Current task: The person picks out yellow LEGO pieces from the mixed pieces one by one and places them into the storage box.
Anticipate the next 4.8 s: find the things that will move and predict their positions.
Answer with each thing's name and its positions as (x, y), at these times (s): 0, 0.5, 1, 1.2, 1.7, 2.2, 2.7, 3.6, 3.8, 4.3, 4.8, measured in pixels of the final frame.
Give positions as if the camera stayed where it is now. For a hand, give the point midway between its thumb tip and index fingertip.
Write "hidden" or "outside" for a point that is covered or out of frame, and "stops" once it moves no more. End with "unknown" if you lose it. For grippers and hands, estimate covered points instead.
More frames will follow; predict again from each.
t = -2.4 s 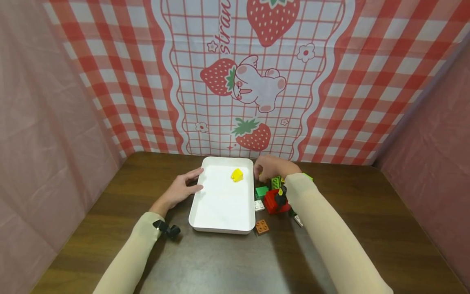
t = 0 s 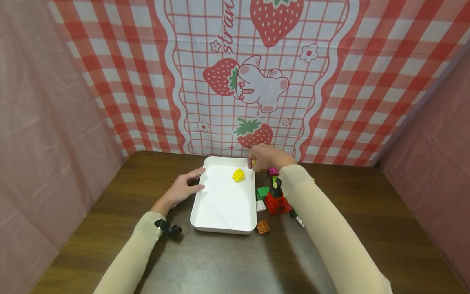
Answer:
yellow LEGO brick: (254, 163) (251, 163) (249, 165) (247, 165) (242, 165) (238, 163) (234, 162) (228, 167) (227, 169) (228, 173) (228, 178)
right hand: (257, 169) (253, 171) (250, 173) (248, 174) (243, 173) (239, 172) (235, 171) (230, 176) (230, 178) (230, 181) (232, 186)

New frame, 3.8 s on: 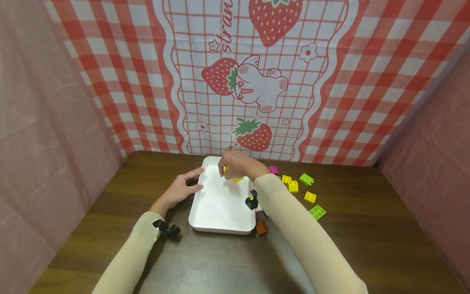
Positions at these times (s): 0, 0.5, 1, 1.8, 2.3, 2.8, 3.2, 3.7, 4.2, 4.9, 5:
yellow LEGO brick: (226, 169) (227, 173) (227, 178) (227, 183) (227, 184) stops
right hand: (229, 178) (229, 181) (231, 186) (232, 190) (232, 191) (232, 191) (232, 191) (232, 189) (229, 182) stops

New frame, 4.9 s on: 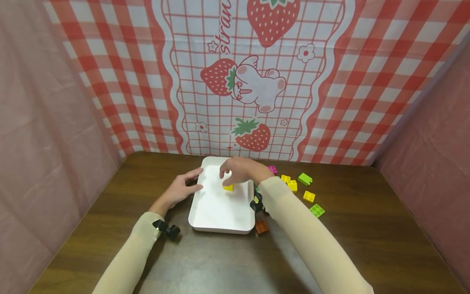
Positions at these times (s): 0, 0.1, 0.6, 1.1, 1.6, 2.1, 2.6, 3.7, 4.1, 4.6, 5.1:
right hand: (227, 182) (228, 182) (231, 183) (237, 183) (245, 183) (251, 185) (255, 184) (277, 184) (283, 183) (287, 183) (286, 186)

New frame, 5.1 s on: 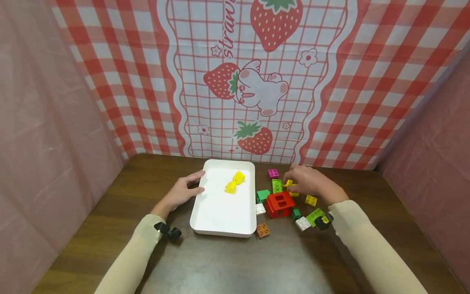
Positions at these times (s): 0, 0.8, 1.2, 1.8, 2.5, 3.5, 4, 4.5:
yellow LEGO brick: (295, 192) (295, 192) (295, 192) (292, 190) (291, 189) (291, 189) (289, 187) (289, 184)

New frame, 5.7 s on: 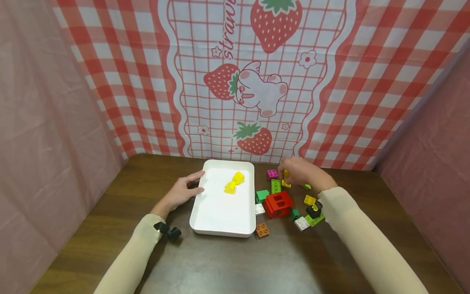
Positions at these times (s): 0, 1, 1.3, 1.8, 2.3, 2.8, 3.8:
yellow LEGO brick: (286, 174) (275, 173) (271, 172) (265, 171) (258, 171) (250, 171) (245, 178)
right hand: (287, 182) (275, 181) (272, 180) (266, 178) (260, 179) (253, 178) (248, 185)

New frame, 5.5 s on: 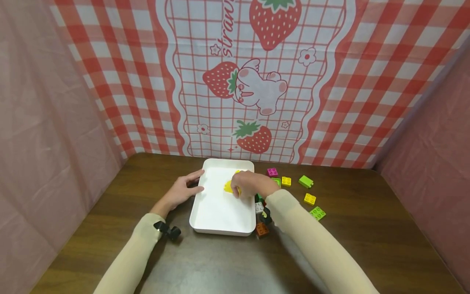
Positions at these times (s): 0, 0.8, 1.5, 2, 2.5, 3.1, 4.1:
right hand: (244, 197) (245, 198) (243, 199) (242, 199) (242, 194) (246, 186) (264, 181)

